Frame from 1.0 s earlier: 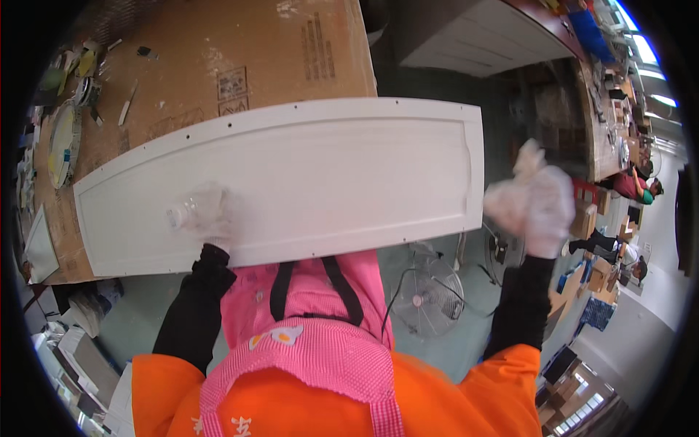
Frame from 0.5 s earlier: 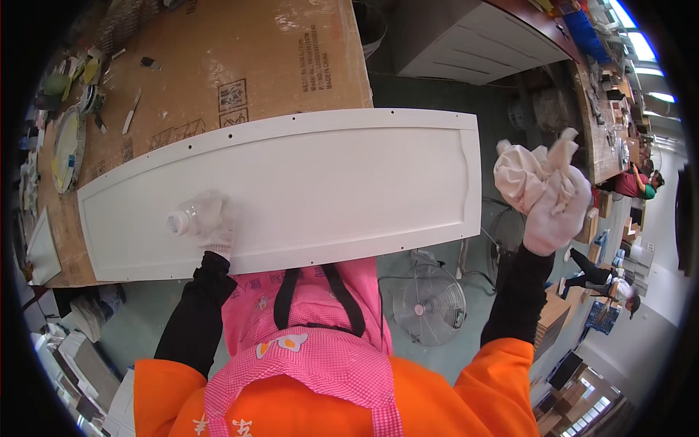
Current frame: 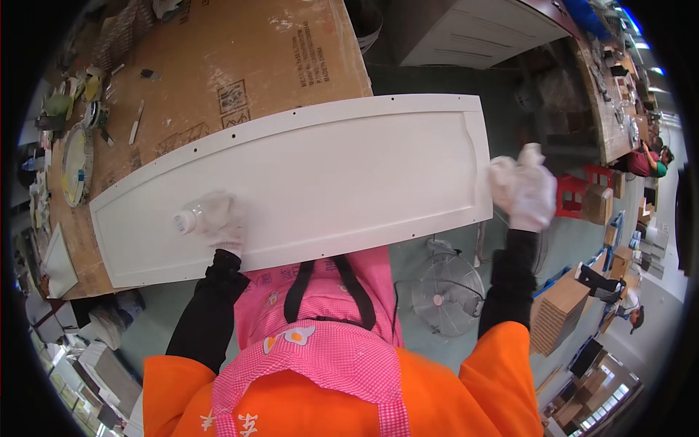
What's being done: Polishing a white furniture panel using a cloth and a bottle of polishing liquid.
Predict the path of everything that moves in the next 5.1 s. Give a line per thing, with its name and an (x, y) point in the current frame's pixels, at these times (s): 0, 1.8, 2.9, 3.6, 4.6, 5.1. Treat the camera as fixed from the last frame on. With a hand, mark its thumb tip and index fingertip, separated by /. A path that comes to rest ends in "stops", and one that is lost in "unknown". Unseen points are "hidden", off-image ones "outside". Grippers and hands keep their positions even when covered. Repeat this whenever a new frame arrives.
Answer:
white polishing cloth: (509, 175) (488, 191) (428, 219) (430, 216) (394, 227) (369, 233)
clear plastic bottle with white cap: (200, 217) (355, 239) (314, 231) (223, 187) (235, 185) (229, 187)
left hand: (229, 205)/(218, 194) (353, 266)/(350, 234) (331, 255)/(327, 216) (261, 190)/(246, 157) (271, 192)/(254, 156) (268, 191)/(252, 156)
right hand: (513, 179)/(521, 177) (483, 195)/(497, 185) (422, 222)/(430, 225) (429, 216)/(438, 214) (401, 223)/(407, 226) (377, 237)/(379, 234)

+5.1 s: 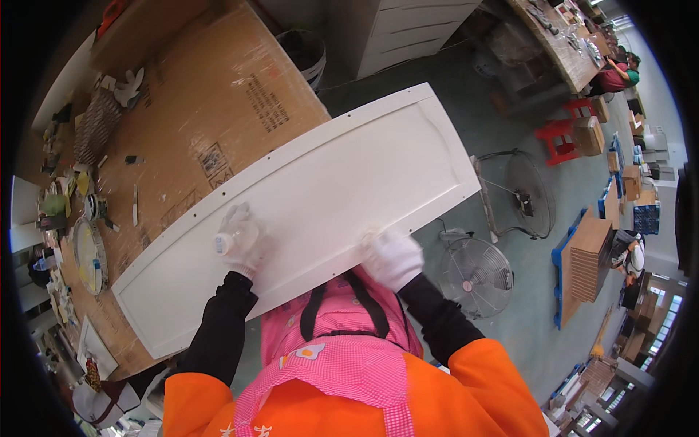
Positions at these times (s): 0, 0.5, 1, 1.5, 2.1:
white polishing cloth: (371, 243) (386, 234) (435, 105) (435, 94) (458, 141)
clear plastic bottle with white cap: (234, 239) (236, 242) (238, 251) (240, 255) (245, 255)
left hand: (269, 233)/(246, 207) (250, 221)/(242, 209) (258, 234)/(241, 213) (260, 232)/(243, 216) (274, 241)/(251, 223)
right hand: (380, 244)/(380, 240) (385, 235)/(385, 226) (442, 91)/(450, 93) (426, 92)/(433, 92) (454, 150)/(464, 134)

